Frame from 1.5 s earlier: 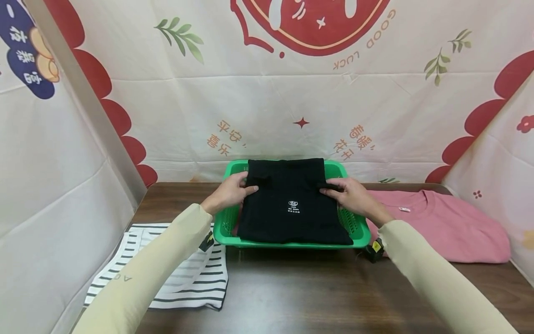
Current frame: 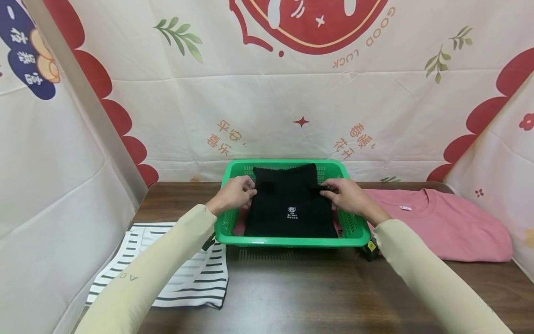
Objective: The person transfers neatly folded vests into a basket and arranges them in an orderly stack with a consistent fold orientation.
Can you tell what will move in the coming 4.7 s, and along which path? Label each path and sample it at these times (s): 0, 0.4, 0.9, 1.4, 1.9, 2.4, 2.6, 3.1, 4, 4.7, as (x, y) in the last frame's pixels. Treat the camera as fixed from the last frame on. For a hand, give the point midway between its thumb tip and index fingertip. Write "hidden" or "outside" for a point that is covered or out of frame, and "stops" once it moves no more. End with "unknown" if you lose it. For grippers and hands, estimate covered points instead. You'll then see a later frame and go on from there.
left hand: (264, 191) (261, 191) (253, 196) (246, 202) (229, 210) (207, 222) (199, 225) (176, 230) (143, 239) (134, 246)
right hand: (328, 192) (329, 192) (331, 196) (326, 202) (309, 217) (288, 231) (281, 236) (265, 261) (243, 272) (233, 261)

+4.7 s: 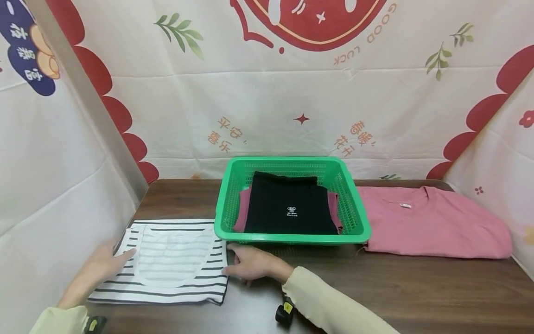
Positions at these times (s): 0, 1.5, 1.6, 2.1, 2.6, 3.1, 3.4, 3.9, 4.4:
folded white vest with black stripes: (166, 261) (172, 260) (170, 260) (167, 260) (164, 260) (159, 257) (159, 258) (159, 258) (155, 258)
right hand: (233, 258) (232, 270) (231, 269) (218, 260) (219, 246) (215, 241) (209, 242) (207, 242) (198, 238)

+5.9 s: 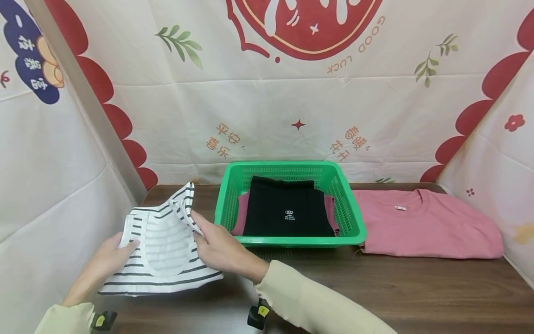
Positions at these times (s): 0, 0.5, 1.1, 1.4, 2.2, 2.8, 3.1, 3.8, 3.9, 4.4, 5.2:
folded white vest with black stripes: (164, 246) (169, 237) (180, 227) (186, 223) (209, 213) (232, 207) (242, 205) (260, 201) (262, 200) (273, 196) (278, 196)
left hand: (142, 235) (145, 229) (151, 217) (156, 212) (175, 203) (198, 197) (206, 194) (223, 188) (226, 187) (237, 185) (243, 184)
right hand: (196, 220) (205, 211) (224, 202) (234, 199) (263, 187) (287, 183) (296, 183) (313, 180) (316, 180) (325, 177) (327, 178)

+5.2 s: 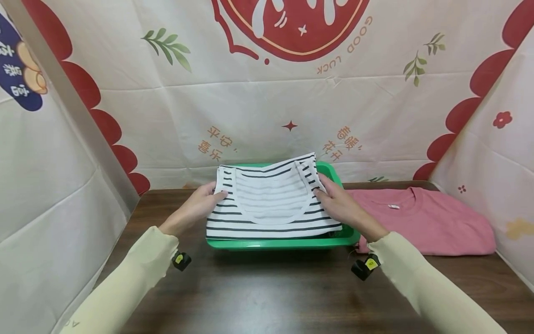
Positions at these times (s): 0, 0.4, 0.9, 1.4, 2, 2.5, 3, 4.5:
right hand: (320, 179) (320, 179) (323, 179) (325, 181) (325, 184) (323, 187) stops

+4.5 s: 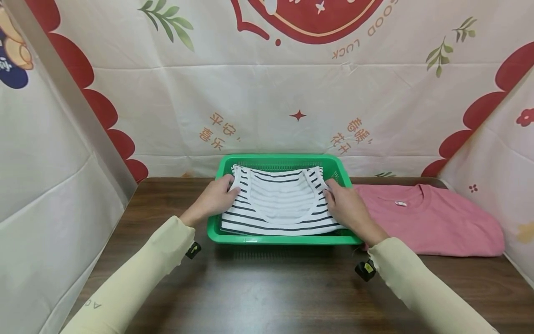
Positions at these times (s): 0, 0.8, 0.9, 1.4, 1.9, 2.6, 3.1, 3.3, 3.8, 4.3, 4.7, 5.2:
left hand: (247, 188) (249, 192) (249, 191) (248, 188) (252, 196) (254, 197) (256, 198) (257, 201) (265, 214) (274, 222) (294, 234) (325, 267)
right hand: (332, 187) (333, 189) (333, 189) (335, 189) (332, 200) (332, 201) (330, 196) (331, 196) (343, 185) (350, 190) (350, 189) (358, 189)

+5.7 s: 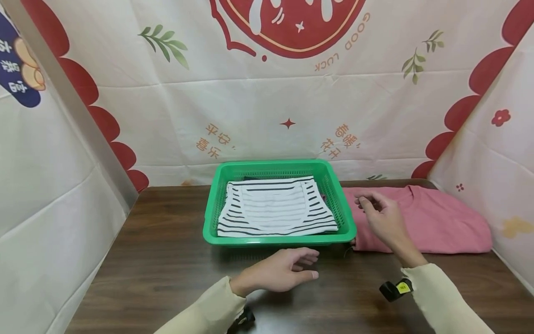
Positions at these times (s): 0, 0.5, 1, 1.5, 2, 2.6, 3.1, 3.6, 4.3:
left hand: (329, 264) (345, 260) (355, 252) (365, 248) (370, 241) (375, 239) (375, 240) (373, 237) (369, 236)
right hand: (366, 197) (389, 202) (413, 207) (435, 213) (452, 217) (472, 218) (479, 220) stops

